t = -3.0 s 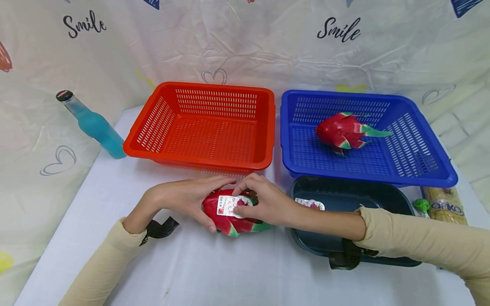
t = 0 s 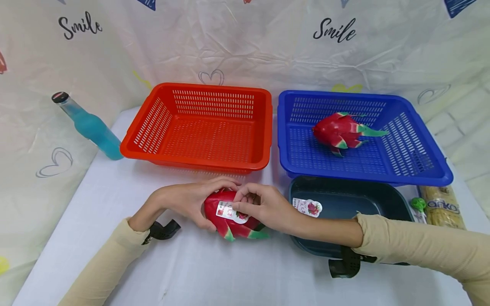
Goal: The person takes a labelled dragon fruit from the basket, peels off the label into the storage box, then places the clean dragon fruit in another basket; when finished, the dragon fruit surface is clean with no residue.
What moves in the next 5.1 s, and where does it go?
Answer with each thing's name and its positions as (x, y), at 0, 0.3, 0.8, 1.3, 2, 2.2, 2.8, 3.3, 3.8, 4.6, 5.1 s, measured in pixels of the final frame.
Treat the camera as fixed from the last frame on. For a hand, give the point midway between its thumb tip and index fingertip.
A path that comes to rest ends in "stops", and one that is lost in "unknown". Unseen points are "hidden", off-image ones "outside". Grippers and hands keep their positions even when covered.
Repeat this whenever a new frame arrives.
white fruit label sticker: (233, 212) (233, 211) (234, 214) (235, 215) (236, 206) (238, 212) (312, 211) (327, 225) (324, 237) stops
right hand: (240, 207) (241, 206) (243, 207) (244, 209) (247, 206) (251, 206) (316, 202) (330, 217) (328, 231) stops

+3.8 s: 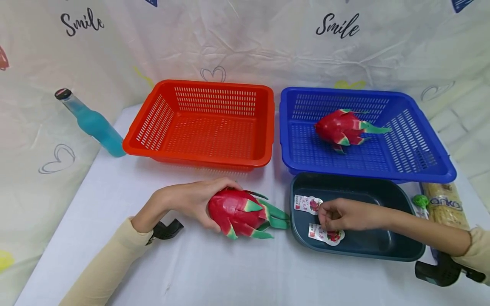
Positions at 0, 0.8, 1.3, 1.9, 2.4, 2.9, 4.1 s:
right hand: (330, 228) (328, 231) (328, 232) (327, 229) (336, 216) (365, 177) (440, 152)

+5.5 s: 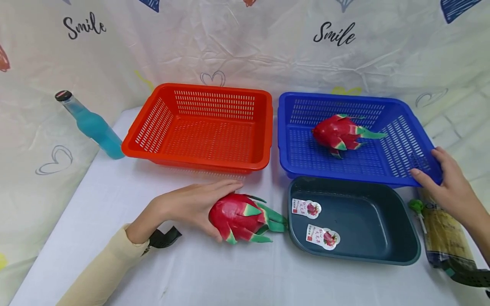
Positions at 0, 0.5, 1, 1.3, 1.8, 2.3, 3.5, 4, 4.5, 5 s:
red dragon fruit with green tips: (240, 218) (239, 221) (225, 221) (227, 212) (255, 196) (304, 168) (359, 146) (375, 146) (375, 152) (369, 157)
left hand: (239, 213) (239, 219) (224, 218) (225, 211) (252, 198) (298, 170) (366, 145) (383, 143) (381, 148) (374, 155)

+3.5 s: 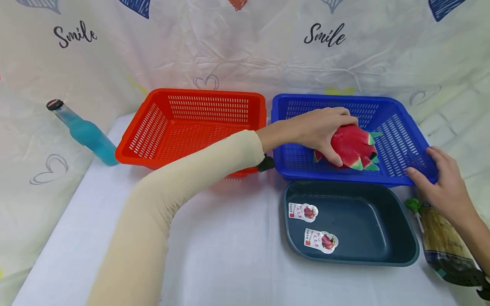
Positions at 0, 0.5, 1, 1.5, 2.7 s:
red dragon fruit with green tips: (352, 146) (368, 146) (369, 152) (364, 157) (360, 158)
left hand: (358, 146) (376, 143) (375, 148) (368, 155) (366, 154)

